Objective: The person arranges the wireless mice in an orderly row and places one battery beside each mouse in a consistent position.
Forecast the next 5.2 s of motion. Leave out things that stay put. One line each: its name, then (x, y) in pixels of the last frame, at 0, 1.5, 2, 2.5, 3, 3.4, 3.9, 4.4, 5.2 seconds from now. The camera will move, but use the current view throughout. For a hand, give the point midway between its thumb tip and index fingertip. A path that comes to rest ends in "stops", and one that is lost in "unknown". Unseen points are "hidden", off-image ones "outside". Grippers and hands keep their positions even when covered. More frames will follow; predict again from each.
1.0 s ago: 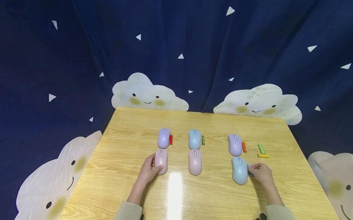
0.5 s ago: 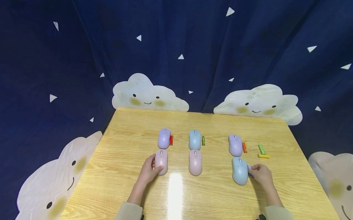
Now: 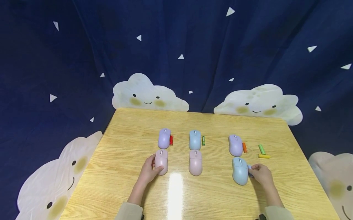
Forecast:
yellow battery: (264, 156) hidden hidden (259, 158) (259, 158) (261, 156) (249, 149) (227, 152) (207, 161)
right hand: (252, 170) (260, 158) (261, 157) (260, 159) (260, 159) (259, 156) (250, 149) (228, 148) (208, 159)

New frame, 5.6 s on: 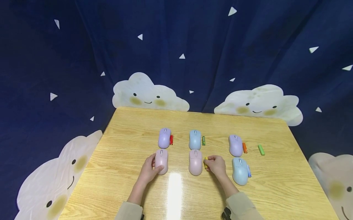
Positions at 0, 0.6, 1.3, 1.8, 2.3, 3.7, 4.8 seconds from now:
right hand: (207, 160) (206, 160) (207, 160) (210, 156) (233, 140) (262, 148) (262, 150)

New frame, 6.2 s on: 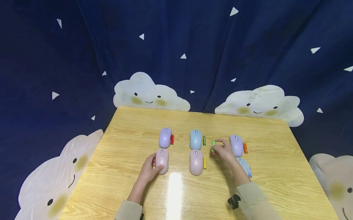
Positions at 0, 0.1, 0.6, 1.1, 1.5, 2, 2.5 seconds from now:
light green battery: (213, 146) (207, 147) (184, 153) (175, 160) (174, 161) (172, 161) hidden
right hand: (215, 144) (209, 145) (186, 151) (176, 157) (174, 159) (174, 160) unknown

